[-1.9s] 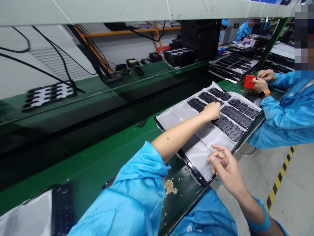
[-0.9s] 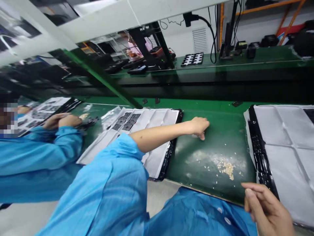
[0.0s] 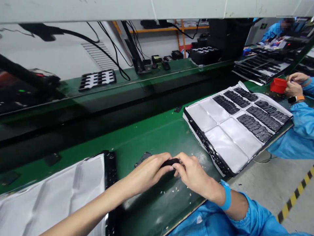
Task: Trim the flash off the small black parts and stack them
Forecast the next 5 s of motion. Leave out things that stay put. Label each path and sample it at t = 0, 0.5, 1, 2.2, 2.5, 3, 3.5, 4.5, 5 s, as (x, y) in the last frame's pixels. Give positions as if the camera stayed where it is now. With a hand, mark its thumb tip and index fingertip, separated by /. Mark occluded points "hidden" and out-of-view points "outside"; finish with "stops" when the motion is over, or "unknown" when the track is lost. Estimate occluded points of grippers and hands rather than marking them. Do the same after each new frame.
small black plastic plate: (169, 162) (203, 133) (240, 114) (246, 137) (246, 137) (239, 138) (243, 134) (220, 173) outside
small black plastic plate: (171, 163) (206, 151) (208, 173) (224, 158) (199, 158) (188, 154) (179, 152) stops
left hand: (173, 167)/(172, 170) (206, 129)/(200, 133) (243, 109)/(244, 109) (242, 157)/(227, 156) (209, 154)/(198, 156) (183, 153)/(182, 151) (209, 161)/(203, 162) (226, 182)/(217, 171) outside
right hand: (175, 165)/(172, 167) (206, 155)/(211, 164) (213, 174)/(217, 182) (230, 159)/(224, 166) (235, 153)/(235, 144) (236, 146)/(238, 129) (232, 135)/(235, 132) unknown

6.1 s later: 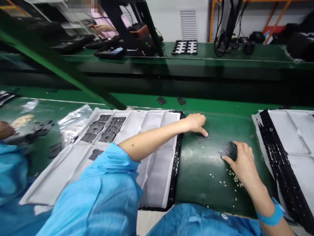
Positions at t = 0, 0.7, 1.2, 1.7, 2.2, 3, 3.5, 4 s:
small black plastic plate: (229, 151) (240, 163) (263, 190) (286, 231) (280, 234) outside outside outside
small black plastic plate: (202, 136) (207, 137) (272, 182) outside outside outside outside hidden
left hand: (204, 134)/(202, 125) (202, 144)/(204, 134) (268, 187)/(268, 185) outside outside outside outside outside
right hand: (226, 153)/(232, 143) (242, 164)/(239, 149) (275, 187)/(266, 188) (306, 231)/(289, 217) (297, 235)/(286, 224) outside outside outside

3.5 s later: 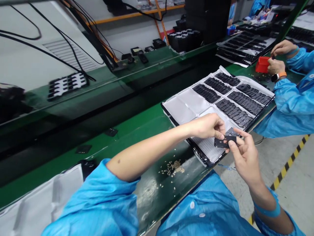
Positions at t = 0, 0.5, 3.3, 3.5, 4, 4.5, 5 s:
small black plastic plate: (225, 142) (228, 136) hidden hidden hidden (227, 135) (227, 135)
small black plastic plate: (111, 132) (111, 132) hidden (141, 122) (185, 147) (189, 146) (184, 144)
left hand: (224, 139)/(223, 139) (224, 132)/(223, 132) (132, 118)/(130, 119) (110, 125)/(118, 126) (156, 159)/(159, 146) (159, 156)/(165, 147) (164, 152)/(171, 145)
right hand: (230, 140)/(232, 130) (244, 140)/(243, 131) unknown

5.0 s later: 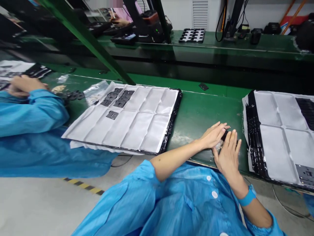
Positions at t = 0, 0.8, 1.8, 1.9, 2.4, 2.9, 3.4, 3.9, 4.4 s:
small black plastic plate: (225, 135) (228, 129) (208, 131) (209, 131) (202, 130) (212, 135) (221, 132) (224, 122) (216, 125)
small black plastic plate: (204, 87) (204, 87) (204, 87) (204, 87) (204, 87) (204, 87) (218, 84) (224, 107) (220, 112)
left hand: (226, 129)/(230, 128) (219, 127)/(224, 123) (200, 130)/(205, 123) (200, 129)/(207, 124) (194, 127)/(202, 127) (207, 126)/(204, 134) (219, 93)/(221, 89) (221, 110)/(220, 109) (215, 125)/(209, 132)
right hand: (212, 145)/(230, 132) (232, 147)/(237, 133) (208, 150)/(224, 132) (211, 143)/(225, 127) (226, 149)/(227, 134) (215, 133)/(212, 132) (223, 128)/(220, 131) (228, 119)/(223, 125) (217, 125)/(216, 129)

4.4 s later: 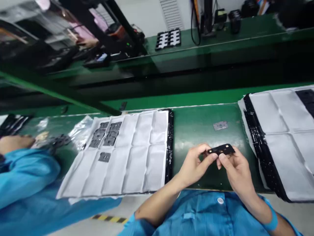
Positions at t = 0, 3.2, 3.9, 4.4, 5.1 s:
small black plastic plate: (221, 151) (196, 145) (214, 143) (209, 143) (207, 146)
left hand: (220, 153)/(214, 160) (185, 145)/(188, 147) (204, 142)/(205, 143) (201, 144)/(202, 145) (199, 142)/(204, 146)
right hand: (221, 153)/(221, 153) (202, 148)/(203, 153) (217, 153)/(217, 147) (212, 153)/(213, 150) (211, 153)/(207, 152)

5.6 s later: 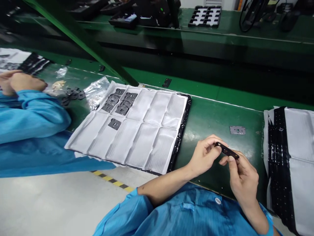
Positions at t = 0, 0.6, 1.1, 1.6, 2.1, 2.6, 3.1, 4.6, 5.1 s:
small black plastic plate: (227, 151) (229, 154) (235, 153) (231, 157) (230, 155) (229, 155) (227, 155) (231, 158) (230, 158)
left hand: (222, 148)/(227, 151) (223, 146)/(225, 153) (215, 155)/(220, 158) (225, 154)/(229, 156) (224, 152)/(227, 149) (225, 151)/(225, 153) (224, 149)/(224, 151) (229, 153)/(228, 155) (228, 153)/(227, 156)
right hand: (230, 157)/(223, 155) (230, 160)/(223, 163) (238, 159)/(231, 162) (232, 163)/(227, 155) (232, 165)/(233, 154) (233, 161)/(228, 157) (229, 161)/(225, 156) (239, 159)/(236, 155) (238, 157)/(235, 156)

